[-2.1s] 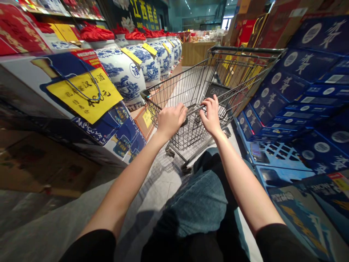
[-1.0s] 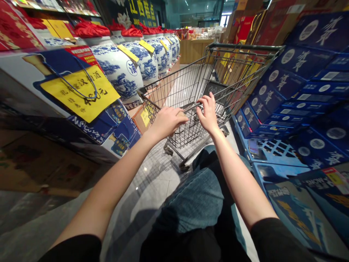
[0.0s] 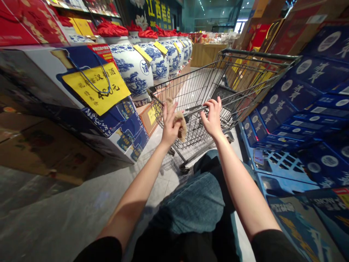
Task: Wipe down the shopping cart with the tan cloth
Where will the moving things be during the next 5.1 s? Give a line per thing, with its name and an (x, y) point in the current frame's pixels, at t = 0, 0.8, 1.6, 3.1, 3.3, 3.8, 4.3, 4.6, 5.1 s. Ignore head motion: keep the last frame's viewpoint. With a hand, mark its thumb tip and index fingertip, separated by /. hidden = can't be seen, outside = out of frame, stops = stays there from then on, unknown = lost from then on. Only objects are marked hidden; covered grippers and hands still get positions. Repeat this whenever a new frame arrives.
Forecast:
tan cloth: (179, 124) (181, 113) (189, 119) (180, 121) (183, 120) (183, 120) (183, 120) (184, 116) (177, 116)
left hand: (177, 118)/(182, 109) (188, 117)/(195, 102) (190, 119)/(187, 114) (180, 124)/(185, 112) (184, 122)/(185, 113) (178, 126)/(185, 113) (179, 125)/(187, 114) (182, 118)/(183, 113) (183, 119)/(182, 92)
right hand: (201, 112)/(202, 106) (202, 111)/(202, 106) (202, 111)/(201, 106) (203, 114)/(199, 105) (203, 115)/(199, 105) (203, 115)/(200, 106) (203, 115)/(200, 106) (202, 115)/(199, 106) (182, 124)/(178, 116)

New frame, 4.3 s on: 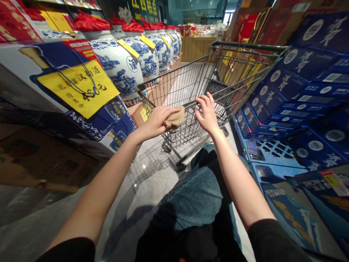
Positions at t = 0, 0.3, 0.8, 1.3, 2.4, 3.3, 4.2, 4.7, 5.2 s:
tan cloth: (176, 118) (177, 114) (170, 114) (193, 113) (193, 106) (163, 110) (154, 106) (157, 110) (187, 110)
metal wire shopping cart: (203, 95) (203, 95) (203, 94) (201, 94) (200, 93) (209, 101) (219, 106) (222, 105) (223, 104)
left hand: (172, 123)/(180, 111) (175, 116)/(175, 111) (175, 117)/(172, 89) (177, 112)/(178, 115) (171, 107)/(170, 118) (150, 105)/(148, 117) (145, 103)/(153, 108) (147, 103)/(154, 110) (148, 103)/(156, 114)
right hand: (196, 111)/(193, 102) (195, 111)/(191, 102) (175, 122)/(170, 114) (196, 114)/(190, 104) (193, 107)/(190, 105) (165, 115)/(165, 112) (156, 112)/(157, 110) (158, 115)/(159, 113) (183, 112)/(182, 110)

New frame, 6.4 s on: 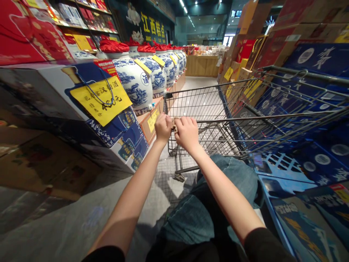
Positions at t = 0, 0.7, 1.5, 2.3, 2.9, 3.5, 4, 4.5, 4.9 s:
tan cloth: (176, 124) (175, 122) (175, 124) (215, 122) (215, 118) (206, 121) (207, 121) (204, 122) (203, 122)
left hand: (167, 115)/(169, 124) (167, 115)/(168, 124) (166, 114)/(168, 124) (183, 119)/(182, 124) (190, 120)/(190, 124) stops
right hand: (177, 128)/(175, 124) (178, 131)/(175, 120) (176, 125)/(175, 125) (215, 124)/(215, 117) (211, 124)/(212, 118) (205, 131)/(204, 117) (205, 132)/(202, 117) (207, 132)/(200, 120) (202, 133)/(195, 125)

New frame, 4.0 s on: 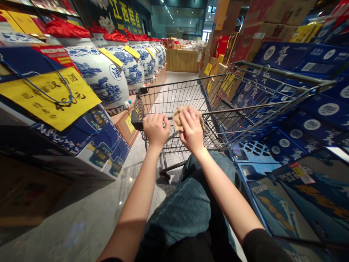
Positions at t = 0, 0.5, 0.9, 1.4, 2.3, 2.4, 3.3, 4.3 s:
tan cloth: (184, 118) (182, 118) (181, 119) (181, 122) (205, 117) (188, 119) (189, 118) (206, 115)
right hand: (184, 130)/(179, 114) (186, 129)/(177, 117) (181, 131)/(172, 123) (188, 130)/(177, 120) (206, 121)/(201, 110) (191, 123)/(184, 113) (191, 121)/(186, 115) (206, 118)/(204, 114)

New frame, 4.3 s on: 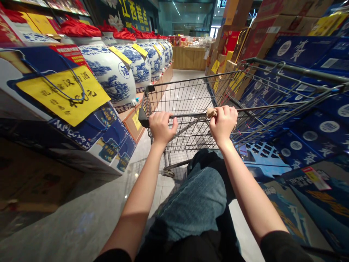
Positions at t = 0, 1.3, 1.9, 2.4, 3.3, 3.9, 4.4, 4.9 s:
tan cloth: (213, 114) (201, 115) (195, 117) (190, 118) (188, 119) (188, 120) (204, 112) (214, 111)
left hand: (174, 118)/(173, 119) (174, 119)/(173, 119) (173, 120)/(173, 119) (173, 121)/(173, 119) (172, 121)/(173, 118) (173, 121)/(173, 118) (174, 116)/(173, 109) (195, 120)/(197, 113)
right hand: (213, 117)/(211, 112) (201, 119)/(198, 112) (197, 126)/(191, 110) (194, 128)/(188, 113) (193, 130)/(186, 114) (195, 128)/(187, 114) (208, 124)/(207, 105) (215, 123)/(219, 103)

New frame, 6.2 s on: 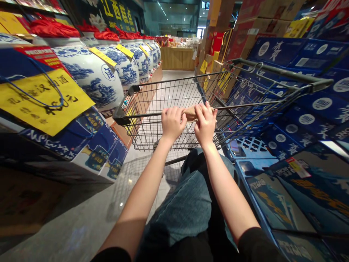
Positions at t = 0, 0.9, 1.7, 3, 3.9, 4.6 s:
tan cloth: (192, 114) (204, 112) (203, 113) (192, 115) (204, 112) (198, 115)
right hand: (199, 122)/(193, 106) (210, 120)/(207, 108) (208, 124)/(207, 107) (191, 122)/(186, 110) (208, 122)/(206, 105) (203, 123)/(196, 110)

